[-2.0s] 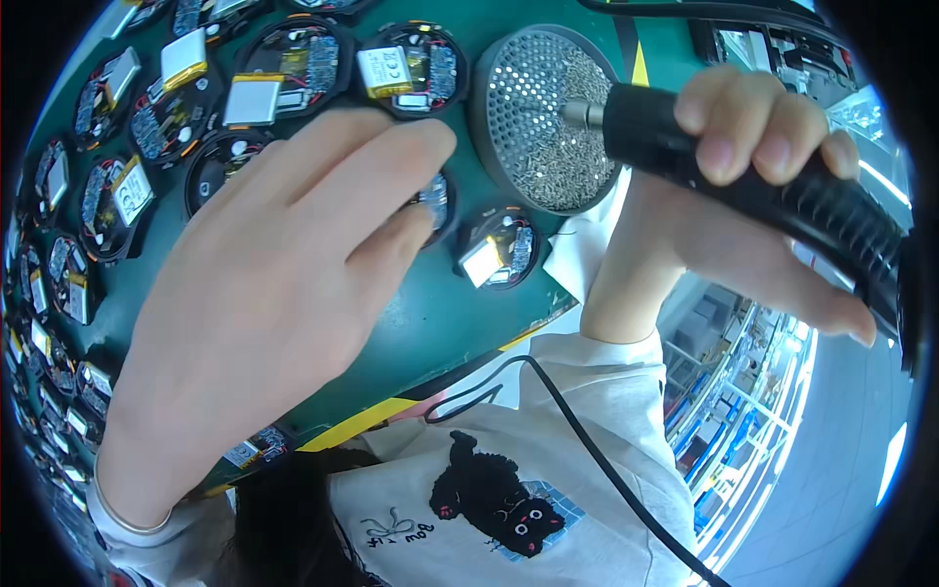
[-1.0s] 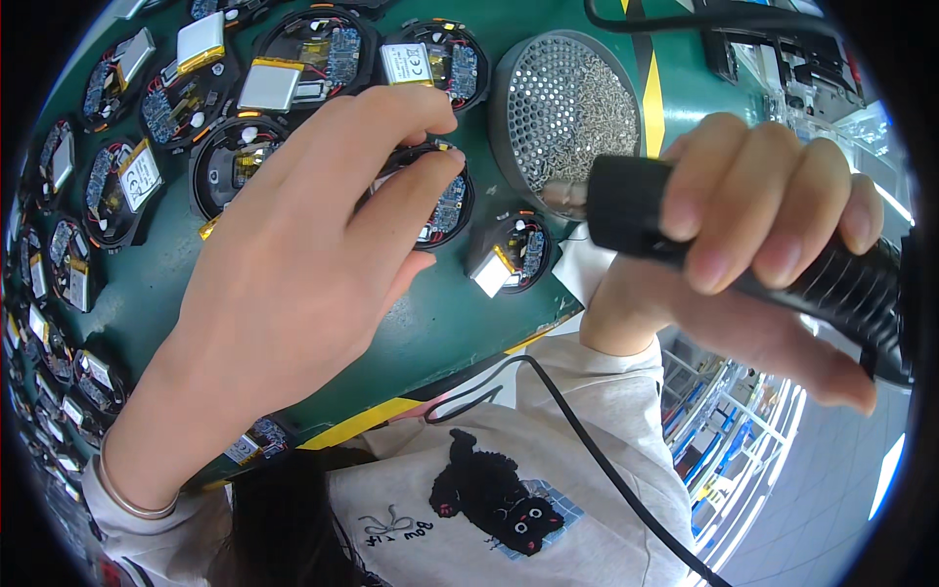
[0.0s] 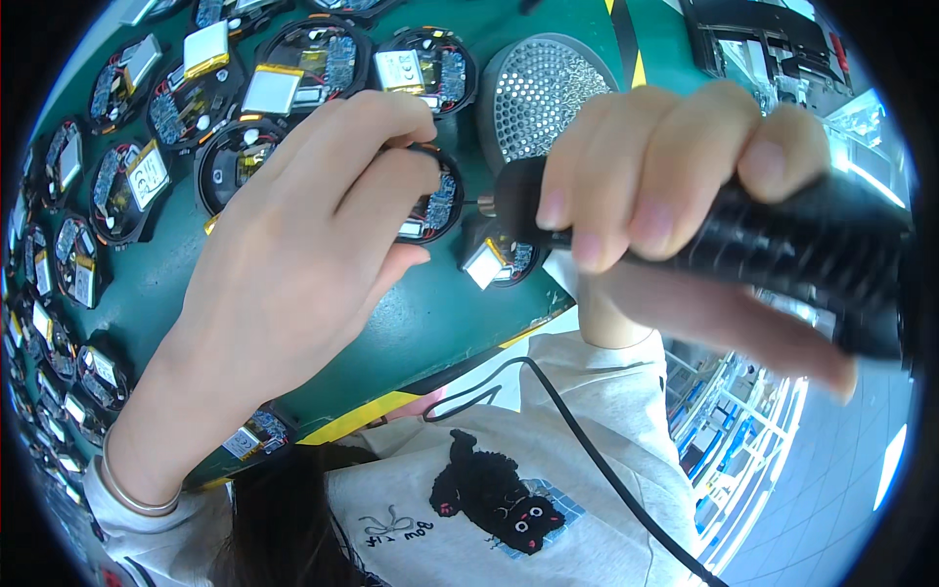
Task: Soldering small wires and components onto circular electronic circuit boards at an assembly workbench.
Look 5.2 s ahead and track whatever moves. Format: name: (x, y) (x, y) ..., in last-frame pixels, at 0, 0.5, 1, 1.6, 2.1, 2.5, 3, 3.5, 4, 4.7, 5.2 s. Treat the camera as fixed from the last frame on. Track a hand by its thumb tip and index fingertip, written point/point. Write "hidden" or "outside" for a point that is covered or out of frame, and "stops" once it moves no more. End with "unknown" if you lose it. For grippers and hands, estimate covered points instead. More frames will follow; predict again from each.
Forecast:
black electric screwdriver: (697, 227) (719, 114) (703, 193) (677, 216) (759, 131) (769, 123) (768, 149) (759, 150) (774, 203) (735, 200) (726, 243)
round black watch case with circuit board and battery: (414, 194) (411, 191) (414, 196) (414, 192) (405, 190) (405, 190) (310, 268) hidden hidden hidden hidden
round black watch case with plain silver battery: (194, 100) (194, 100) (194, 100) (194, 100) (194, 100) (194, 100) (194, 100) (198, 93) (345, 286) (398, 207) (406, 210)
round black watch case with labelled battery: (126, 194) (126, 194) (126, 194) (126, 194) (126, 194) (126, 194) (126, 194) (123, 185) (217, 290) (209, 295) (209, 295)
round black watch case with orange buttons: (245, 167) (245, 167) (245, 167) (245, 167) (245, 167) (245, 167) (195, 308) (127, 368) stops
round black watch case with loose silver battery: hidden hidden hidden hidden (260, 366) (260, 366) (198, 393) hidden hidden hidden hidden
round black watch case with circuit board and battery: (260, 434) (260, 434) (260, 434) (260, 434) (260, 434) (260, 434) (187, 477) (129, 488) hidden hidden hidden
left hand: (400, 253)/(423, 177) (385, 253)/(404, 187) (390, 259)/(409, 191) (410, 258)/(430, 186) (466, 403)/(468, 323) (538, 524)/(567, 487) (343, 392)/(347, 305) (248, 233)/(200, 124) (343, 340)/(349, 303) (376, 288)/(408, 204) (374, 296)/(407, 213)
right hand: (783, 430)/(793, 170) (835, 320)/(802, 107) (832, 377)/(837, 157) (768, 445)/(826, 150) (846, 244)/(819, 113) (843, 216)/(808, 113) (837, 241)/(829, 145) (835, 264)/(840, 148) (816, 369)/(867, 190) (795, 409)/(858, 167) (809, 431)/(861, 227)

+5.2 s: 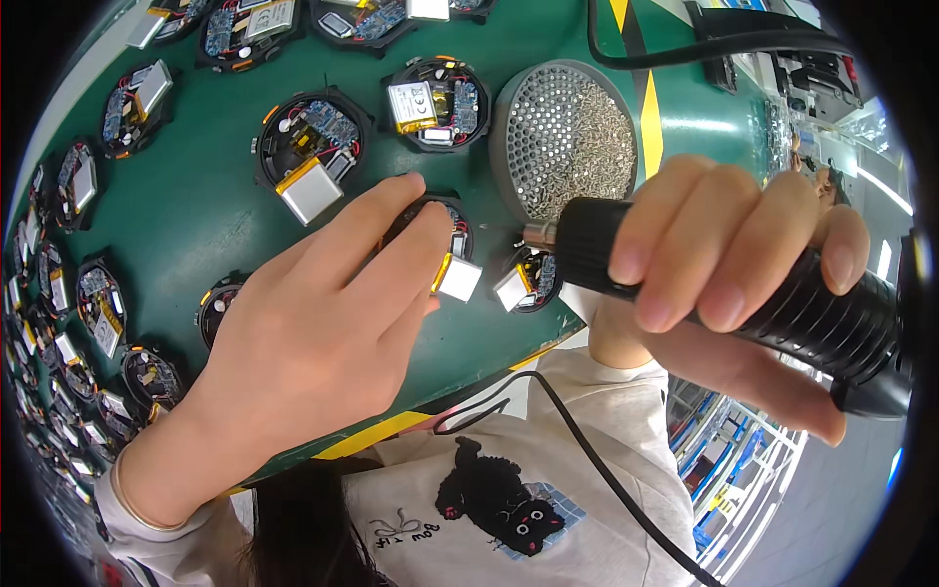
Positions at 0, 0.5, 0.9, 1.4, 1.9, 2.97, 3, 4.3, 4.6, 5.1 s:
black electric screwdriver: (726, 279) (696, 289) (688, 297) (703, 259) (721, 179) (665, 348) (666, 355) (714, 157) (735, 220) (673, 255)
left hand: (393, 316)/(426, 239) (405, 315)/(423, 234) (408, 313)/(430, 238) (405, 301)/(437, 237) (395, 294)/(416, 245) (404, 297)/(430, 224) (403, 297)/(431, 223) (394, 286)/(416, 217) (407, 290)/(419, 227) (406, 292)/(417, 227)
right hand: (800, 456)/(854, 274) (776, 476)/(852, 285) (753, 505)/(853, 315) (800, 420)/(839, 251) (857, 344)/(866, 150) (746, 512)/(808, 344) (746, 514)/(808, 350) (837, 304)/(807, 112) (844, 385)/(846, 209) (765, 466)/(810, 228)

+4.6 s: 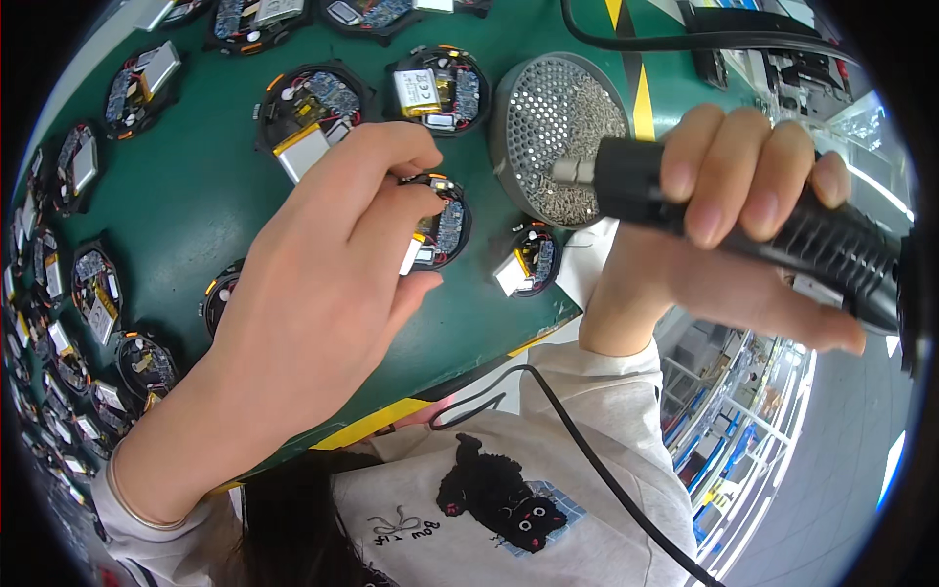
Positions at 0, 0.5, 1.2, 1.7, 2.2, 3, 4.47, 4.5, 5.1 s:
black electric screwdriver: (741, 213) (689, 240) (703, 223) (733, 247) (759, 272) (784, 235) (712, 280) (713, 283) (699, 286)
round black watch case with plain silver battery: (423, 222) (425, 220) (436, 256) (441, 264) (415, 317) (381, 391) stops
round black watch case with labelled battery: (238, 301) (238, 301) (238, 301) (238, 301) (238, 301) (318, 274) (440, 236) stops
left hand: (414, 280)/(430, 213) (413, 281)/(428, 214) (429, 288)/(457, 199) (439, 271)/(436, 247) (471, 307)/(471, 258) (274, 358)/(290, 289) (406, 302)/(445, 230) (407, 303)/(446, 231) (410, 295)/(436, 246)
right hand: (845, 374)/(847, 200) (776, 450)/(822, 205) (810, 380)/(814, 206) (847, 363)/(832, 242) (841, 409)/(828, 265) (849, 372)/(850, 234) (754, 450)/(822, 328) (753, 453)/(823, 344) (778, 450)/(802, 271)

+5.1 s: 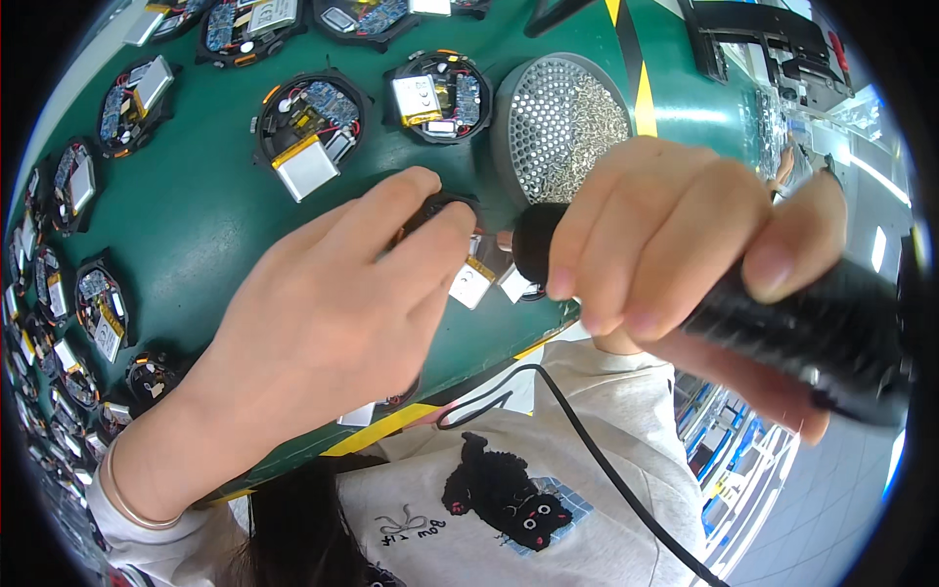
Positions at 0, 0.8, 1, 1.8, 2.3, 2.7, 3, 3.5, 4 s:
black electric screwdriver: (697, 286) (724, 142) (732, 154) (667, 307) (742, 157) (707, 132) (733, 165) (687, 224) (659, 236)
round black watch case with labelled battery: (437, 238) (427, 225) (418, 225) (425, 221) (433, 215) (414, 213) (422, 214) (432, 215) (424, 210)
left hand: (411, 299)/(435, 250) (402, 286)/(423, 230) (402, 284)/(424, 222) (406, 268)/(427, 211) (408, 274)/(446, 195) (390, 274)/(423, 198) (397, 275)/(422, 203) (416, 276)/(434, 208) (416, 270)/(430, 200)
right hand: (778, 446)/(799, 275) (844, 287)/(814, 94) (832, 339)/(841, 144) (752, 506)/(785, 333) (832, 352)/(823, 155) (837, 306)/(806, 61) (835, 351)/(830, 162) (786, 417)/(816, 168) (781, 443)/(804, 184)

